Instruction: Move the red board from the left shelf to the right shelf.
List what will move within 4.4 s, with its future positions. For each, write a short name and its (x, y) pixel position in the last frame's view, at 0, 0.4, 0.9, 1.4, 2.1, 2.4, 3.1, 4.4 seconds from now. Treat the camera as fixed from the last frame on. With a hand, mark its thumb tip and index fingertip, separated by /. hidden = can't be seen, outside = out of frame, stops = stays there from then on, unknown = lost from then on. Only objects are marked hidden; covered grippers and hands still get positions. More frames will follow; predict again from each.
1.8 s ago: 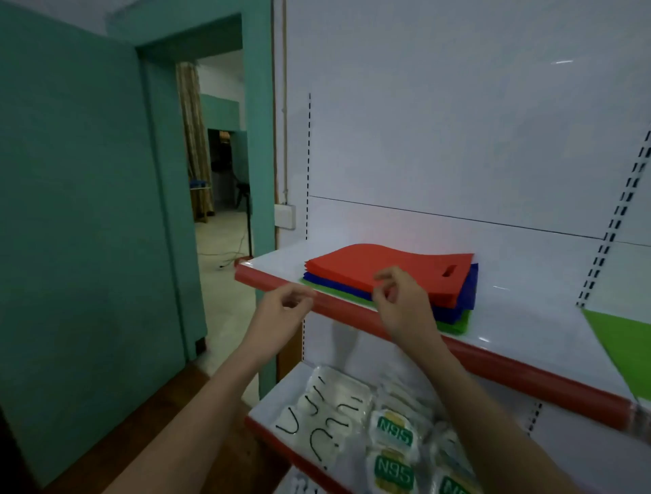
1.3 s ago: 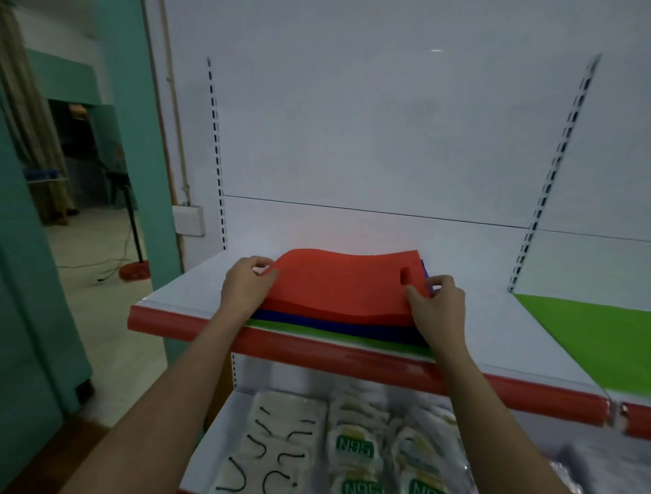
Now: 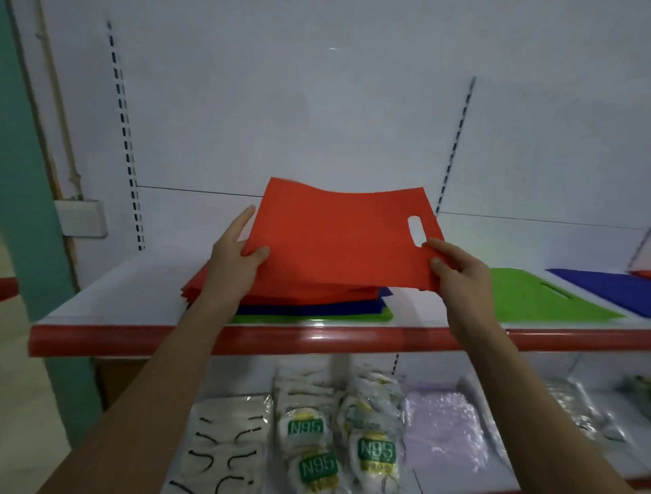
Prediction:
flat red bag with cut-out handle: (348, 238) (493, 287) outside outside outside outside outside hidden
left hand: (267, 248)/(258, 207) (403, 290)/(397, 261) outside outside outside outside outside outside
right hand: (436, 262)/(427, 240) (616, 332)/(603, 293) outside outside outside outside outside outside

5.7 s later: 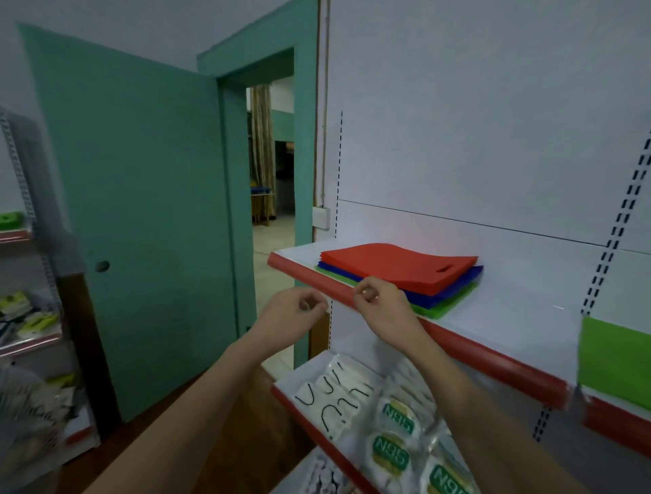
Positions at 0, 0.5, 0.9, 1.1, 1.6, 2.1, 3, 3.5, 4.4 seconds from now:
flat red bag with cut-out handle: (397, 264) (397, 264) (397, 266) (396, 267) (401, 259) (411, 252) hidden hidden hidden
left hand: (326, 300)/(329, 305) (320, 249)/(323, 248) (349, 251)/(350, 247) (349, 253)/(349, 249) (354, 256)/(348, 253) (358, 247)/(362, 227) outside unknown
right hand: (357, 296)/(353, 297) (422, 260)/(424, 257) (430, 270)/(448, 267) (434, 272)/(448, 268) (445, 276)/(446, 265) (468, 280)/(473, 263) unknown

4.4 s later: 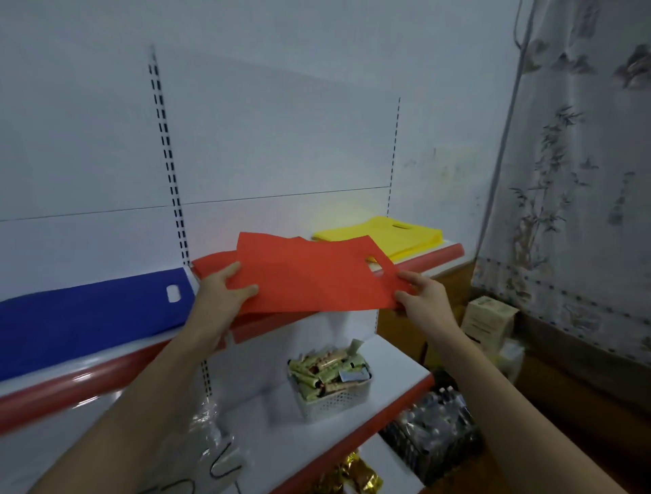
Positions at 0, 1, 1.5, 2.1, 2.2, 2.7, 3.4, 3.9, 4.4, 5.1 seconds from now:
flat red bag with cut-out handle: (313, 273) (271, 262) stops
left hand: (258, 286)/(240, 260) (236, 266)/(229, 270) (150, 435)/(148, 445) unknown
right hand: (399, 293)/(400, 272) (315, 248)/(306, 248) (191, 413)/(189, 433) unknown

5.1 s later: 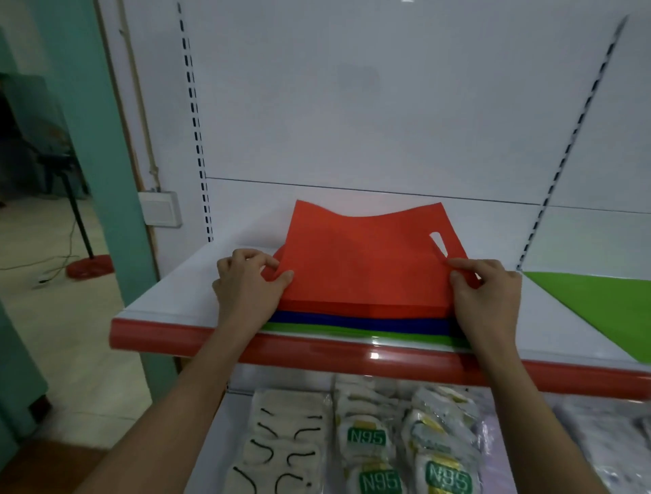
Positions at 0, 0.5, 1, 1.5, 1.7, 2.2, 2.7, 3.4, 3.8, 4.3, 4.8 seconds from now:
flat red bag with cut-out handle: (368, 259) (460, 274) outside outside outside outside outside outside stops
left hand: (292, 270)/(278, 269) (355, 275)/(373, 238) outside outside outside outside outside outside outside outside unknown
right hand: (455, 272)/(448, 262) (611, 329)/(602, 288) outside unknown

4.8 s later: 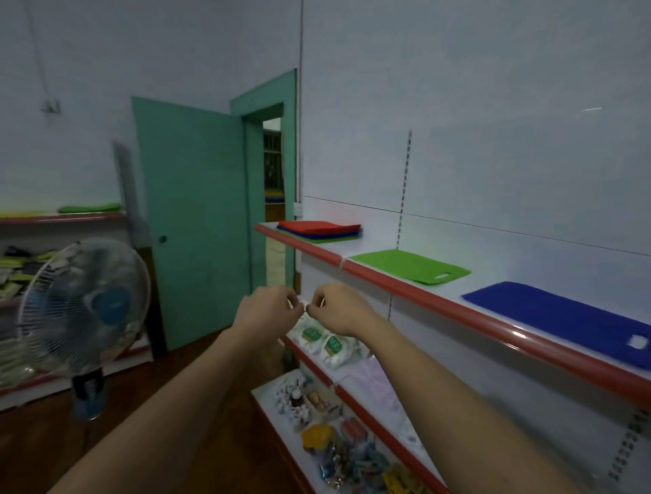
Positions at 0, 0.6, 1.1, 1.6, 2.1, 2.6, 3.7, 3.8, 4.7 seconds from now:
flat red bag with cut-out handle: (318, 226) (318, 226) (318, 226) (318, 226) (318, 226) (317, 228) (332, 224) (336, 228) (454, 349)
left hand: (302, 301)/(298, 305) (248, 258)/(246, 262) (253, 233)/(252, 236) (254, 226)/(256, 227) (284, 216)/(287, 216) (294, 220)/(297, 220) (311, 215)/(320, 207) (315, 218)/(326, 209) (407, 304)/(439, 289)
right hand: (308, 307)/(318, 318) (259, 263)/(264, 268) (259, 237)/(260, 240) (277, 227)/(273, 227) (321, 222)/(326, 221) (326, 228)/(328, 223) (320, 225)/(330, 218) (319, 232)/(330, 222) (395, 406)/(446, 416)

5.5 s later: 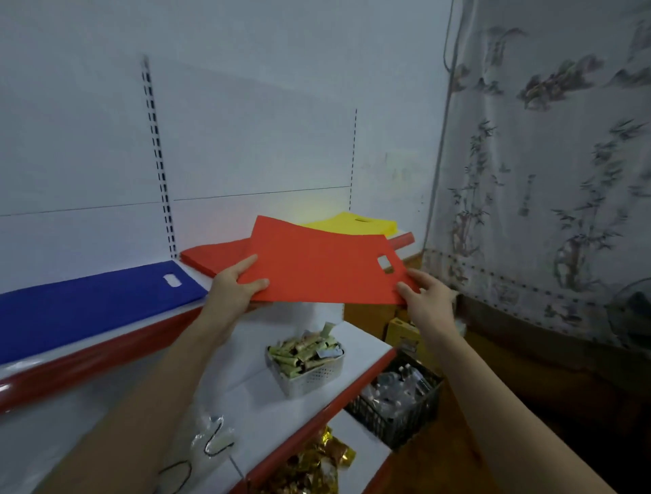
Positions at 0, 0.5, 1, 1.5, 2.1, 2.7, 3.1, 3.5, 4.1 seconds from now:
flat red bag with cut-out handle: (323, 265) (271, 245) (252, 260) (245, 255) (245, 255) hidden hidden hidden hidden
left hand: (268, 282)/(256, 253) (239, 257)/(221, 242) (238, 265)/(219, 261) (246, 252)/(235, 252) outside unknown
right hand: (401, 279)/(409, 265) (340, 237)/(326, 227) (304, 245)/(309, 247) (278, 248)/(281, 254) outside/(115, 485) unknown

